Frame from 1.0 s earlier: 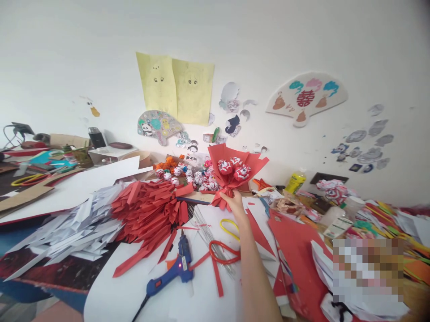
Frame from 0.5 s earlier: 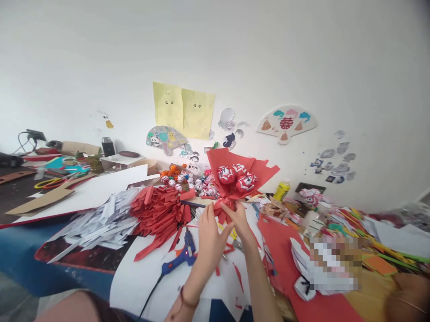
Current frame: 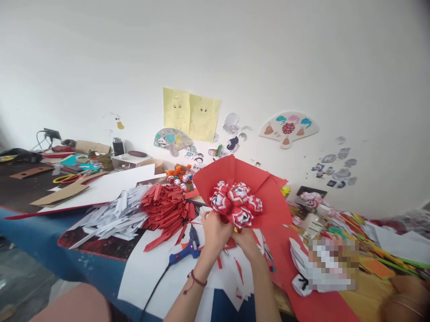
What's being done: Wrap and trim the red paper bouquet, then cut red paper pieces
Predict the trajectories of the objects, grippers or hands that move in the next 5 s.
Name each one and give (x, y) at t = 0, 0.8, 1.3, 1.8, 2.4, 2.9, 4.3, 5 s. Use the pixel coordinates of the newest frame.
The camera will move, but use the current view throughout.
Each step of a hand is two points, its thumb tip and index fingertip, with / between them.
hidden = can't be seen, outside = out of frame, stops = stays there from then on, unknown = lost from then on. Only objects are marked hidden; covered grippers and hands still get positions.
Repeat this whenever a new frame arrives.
red paper flower bouquet: (236, 202) (239, 191) (228, 194) (229, 194) (232, 200) (231, 196) stops
rectangular red paper piece: (250, 229) (250, 229) (250, 229) (250, 229) (250, 229) (251, 231) (257, 223) (258, 214)
left hand: (231, 219)/(230, 218) (234, 205)/(237, 206) (231, 205)/(231, 211) (234, 201)/(231, 204) (227, 206)/(225, 209) (248, 219)/(249, 222) (260, 197)/(260, 198) (234, 194)/(235, 196)

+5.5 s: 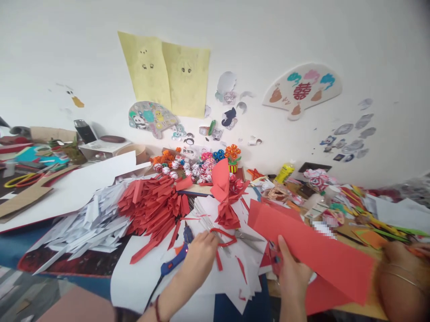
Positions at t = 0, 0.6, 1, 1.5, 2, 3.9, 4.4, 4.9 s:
rectangular red paper piece: (310, 250) (324, 263) (348, 286) (312, 246) (302, 236) (280, 214) (274, 210) (271, 212)
scissors with red and yellow handles: (234, 235) (237, 234) (248, 230) (260, 225) (243, 225) (216, 211) (223, 216) (226, 217)
left hand: (212, 244)/(217, 245) (224, 235)/(230, 235) (244, 237)/(241, 238) (254, 232)/(246, 231) (250, 240)/(249, 227) (222, 222)/(218, 208) (234, 229)/(224, 219) (236, 228)/(227, 219)
right hand: (282, 239)/(289, 237) (296, 252)/(302, 252) (320, 266)/(312, 264) (282, 235)/(276, 227) (266, 225)/(264, 218) (265, 214)/(264, 215) (261, 209)/(263, 205) (261, 211)/(263, 206)

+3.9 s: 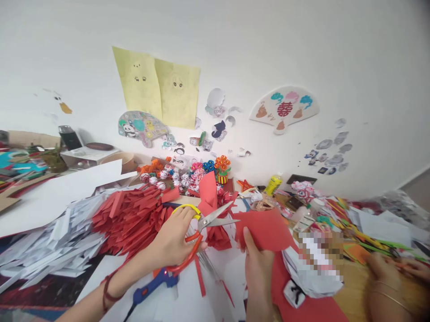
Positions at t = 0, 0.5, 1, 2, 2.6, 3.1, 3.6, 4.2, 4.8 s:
rectangular red paper piece: (262, 230) (256, 226) (253, 228) (254, 231) (256, 231) (257, 232) (256, 233) (255, 233) (252, 234)
scissors with red and yellow handles: (200, 226) (205, 232) (208, 233) (209, 232) (210, 232) (211, 234) (211, 234) (208, 233) (205, 234)
left hand: (202, 239)/(199, 224) (213, 248)/(204, 236) (215, 247)/(207, 236) (217, 247)/(208, 237) (217, 246)/(203, 239) (215, 245)/(201, 240) (210, 242)/(199, 240) (212, 247)/(196, 237) (208, 247)/(191, 236)
right hand: (247, 230)/(247, 231) (243, 225)/(246, 220) (242, 227)/(246, 221) (245, 229)/(256, 221) (245, 230)/(249, 225) (248, 231)/(251, 226) (248, 231)/(250, 227) (254, 234)/(255, 234) (252, 234)/(251, 231)

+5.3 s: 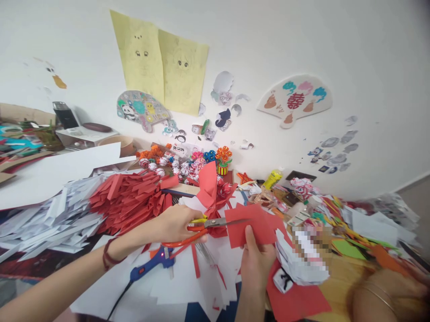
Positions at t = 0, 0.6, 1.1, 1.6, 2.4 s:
rectangular red paper piece: (250, 225) (250, 227) (251, 227) (250, 227) (238, 227)
right hand: (249, 226)/(247, 222) (249, 227)/(249, 223) (249, 229)/(250, 223) (249, 229)/(249, 225) (234, 230)/(235, 230)

